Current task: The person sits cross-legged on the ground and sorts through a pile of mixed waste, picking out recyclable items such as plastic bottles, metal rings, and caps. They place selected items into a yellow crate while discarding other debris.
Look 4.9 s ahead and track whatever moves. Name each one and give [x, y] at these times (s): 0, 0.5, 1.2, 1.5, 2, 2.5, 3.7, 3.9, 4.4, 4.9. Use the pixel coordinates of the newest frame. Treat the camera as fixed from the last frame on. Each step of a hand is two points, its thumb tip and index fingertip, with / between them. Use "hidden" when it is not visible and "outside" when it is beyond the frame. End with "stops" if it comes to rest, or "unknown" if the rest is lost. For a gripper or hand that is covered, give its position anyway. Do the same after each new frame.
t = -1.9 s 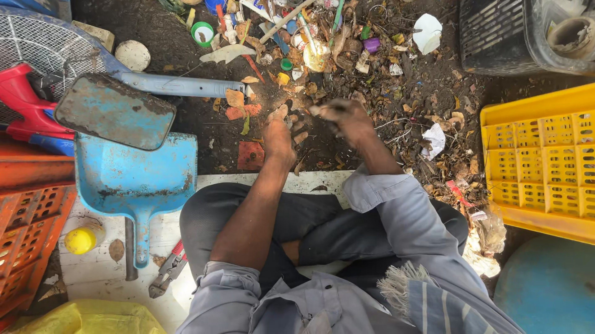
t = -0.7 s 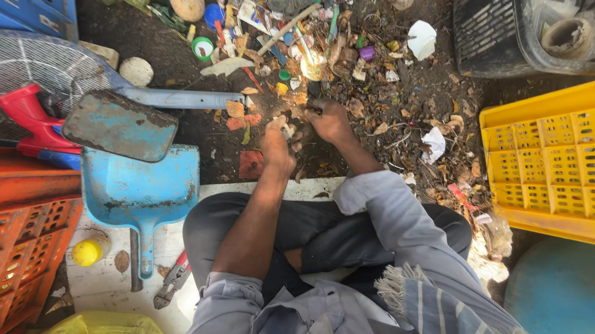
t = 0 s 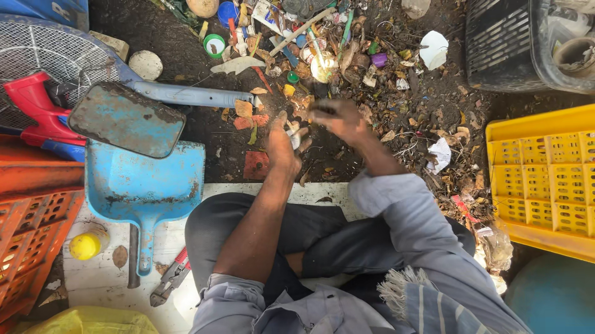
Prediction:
small green bottle cap: [293, 77] [310, 83] [349, 157] [366, 189] hidden hidden hidden hidden hidden hidden
small white bottle cap: [295, 141] [292, 133] [338, 160] [361, 176] hidden hidden hidden hidden hidden hidden
left hand: [283, 118]/[287, 117] [269, 113]/[282, 109] [340, 143]/[345, 142] [338, 142]/[354, 144] [281, 116]/[294, 118] [288, 117]/[301, 120] [303, 127]/[314, 134] [308, 129]/[316, 137] [312, 128]/[322, 140] [324, 136]/[327, 142]
right hand: [318, 108]/[315, 104] [307, 94]/[306, 90] [380, 164]/[361, 160] [378, 159]/[370, 164] [472, 115]/[487, 98] [354, 146]/[344, 140] [379, 153]/[377, 148] [379, 150]/[379, 145] [388, 145]/[384, 139] [373, 113]/[377, 95]

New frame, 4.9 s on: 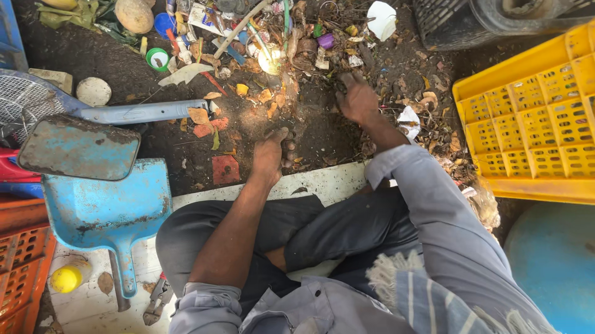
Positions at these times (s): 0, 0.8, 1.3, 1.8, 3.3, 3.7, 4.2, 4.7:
dark green bottle cap: hidden [338, 92] hidden hidden [294, 152] [290, 161] [199, 138] [189, 139]
left hand: [285, 129]/[290, 134] [286, 128]/[288, 128] [283, 129]/[287, 128] [284, 127]/[288, 130] [298, 128]/[305, 133] [292, 139]/[298, 146] [176, 124]/[190, 122] [166, 128]/[181, 123]
right hand: [335, 97]/[336, 79] [352, 101]/[348, 88] [323, 104]/[330, 96] [326, 84]/[321, 79] [317, 146]/[317, 143] [329, 146]/[325, 148] [304, 142]/[296, 144] outside

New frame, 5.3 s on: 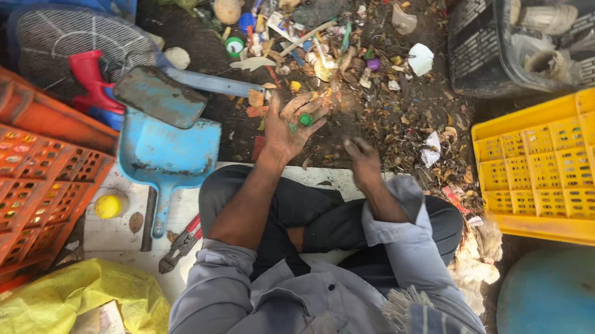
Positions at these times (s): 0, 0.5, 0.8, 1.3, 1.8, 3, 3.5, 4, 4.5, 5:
dark green bottle cap: [305, 120] [331, 148] [364, 136] [447, 169] hidden hidden hidden hidden hidden hidden
thin metal rod with lattice ornaments: hidden hidden hidden hidden hidden hidden [359, 109] [336, 112] [332, 112] [331, 106]
left hand: [272, 92]/[310, 94] [287, 104]/[315, 102] [262, 98]/[281, 93] [264, 97]/[291, 101] [311, 115]/[310, 110] [322, 121]/[317, 114] [325, 117]/[324, 111] [316, 98]/[322, 101] [315, 104]/[323, 97] [309, 99]/[314, 95]
right hand: [347, 140]/[342, 136] [343, 130]/[329, 134] [372, 124]/[362, 121] [446, 170]/[448, 160] [589, 116]/outside [413, 98]/[409, 102] [379, 117]/[378, 119] [361, 121]/[356, 123] [354, 120]/[348, 118] [351, 123]/[352, 107]

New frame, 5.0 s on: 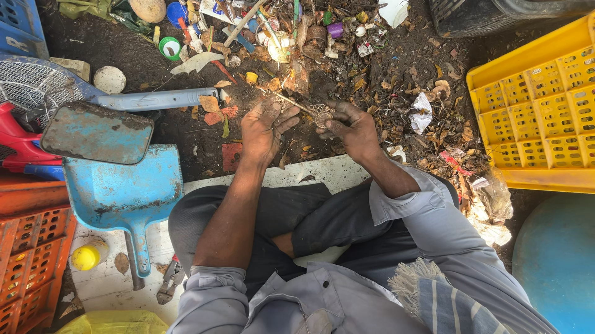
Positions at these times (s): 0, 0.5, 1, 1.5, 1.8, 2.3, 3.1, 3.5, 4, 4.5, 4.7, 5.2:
thin metal rod with lattice ornaments: [301, 108] [302, 106] [305, 105] [304, 107] [303, 108] [303, 105] [303, 142] [295, 150] [313, 135] [293, 146] [286, 148] [331, 132]
left hand: [275, 105]/[280, 99] [277, 104]/[283, 98] [281, 111]/[286, 100] [285, 108]/[288, 99] [281, 105]/[285, 97] [280, 104]/[283, 94] [277, 149]/[276, 114] [272, 156]/[271, 122] [246, 152]/[243, 140] [264, 138]/[267, 139] [252, 136]/[256, 137] [244, 136]/[255, 133]
right hand: [328, 123]/[326, 104] [329, 118]/[326, 104] [333, 114]/[328, 106] [333, 116]/[328, 117] [332, 114]/[327, 117] [335, 114]/[330, 108] [338, 150]/[338, 129] [315, 152]/[314, 138] [332, 142]/[329, 135] [314, 156]/[311, 136] [310, 169]/[306, 143] [336, 150]/[330, 143]

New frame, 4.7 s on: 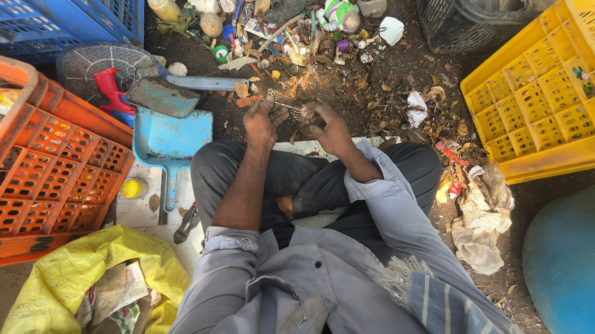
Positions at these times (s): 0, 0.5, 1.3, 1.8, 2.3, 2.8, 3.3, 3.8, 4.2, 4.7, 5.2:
thin metal rod with lattice ornaments: [295, 109] [331, 96] [533, 114] hidden hidden hidden hidden hidden hidden hidden hidden
left hand: [270, 98]/[273, 101] [264, 99]/[273, 99] [281, 94]/[287, 95] [281, 112]/[285, 112] [326, 109]/[308, 87] [325, 94]/[310, 84] [323, 91]/[312, 87] [315, 97]/[313, 103] [286, 80]/[310, 90] [305, 85]/[310, 75] [278, 74]/[303, 78]
right hand: [313, 127]/[310, 103] [334, 111]/[331, 106] [501, 138]/[510, 129] outside [369, 108]/[374, 72] [373, 75]/[374, 60] [412, 81]/[415, 76] [374, 65]/[371, 67] [366, 59]/[367, 54] [371, 68]/[373, 61] [371, 68]/[374, 60]

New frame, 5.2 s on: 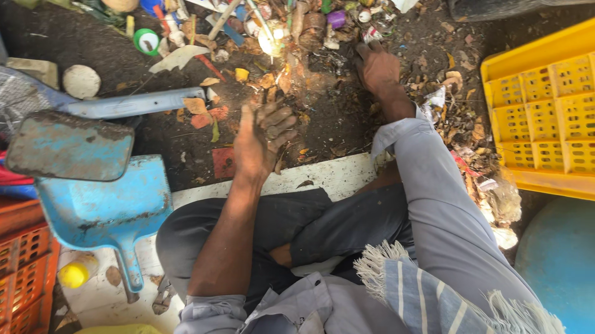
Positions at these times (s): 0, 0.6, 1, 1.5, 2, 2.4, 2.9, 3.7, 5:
dirty round grey cap: hidden [284, 131] [313, 146] [356, 169] hidden hidden hidden hidden hidden
left hand: [242, 110]/[276, 104] [282, 137]/[283, 96] [251, 106]/[290, 93] [247, 108]/[278, 97] [222, 106]/[244, 93] [104, 134]/[115, 111] [127, 131]/[136, 117] [231, 100]/[236, 96] [263, 110]/[267, 110]
right hand: [355, 64]/[359, 51] [384, 63]/[385, 52] [298, 142]/[296, 128] [361, 173]/[365, 182] [329, 135]/[320, 124] [225, 131]/[218, 128] [150, 47]/[142, 40] [331, 72]/[340, 53] [296, 98]/[297, 90]

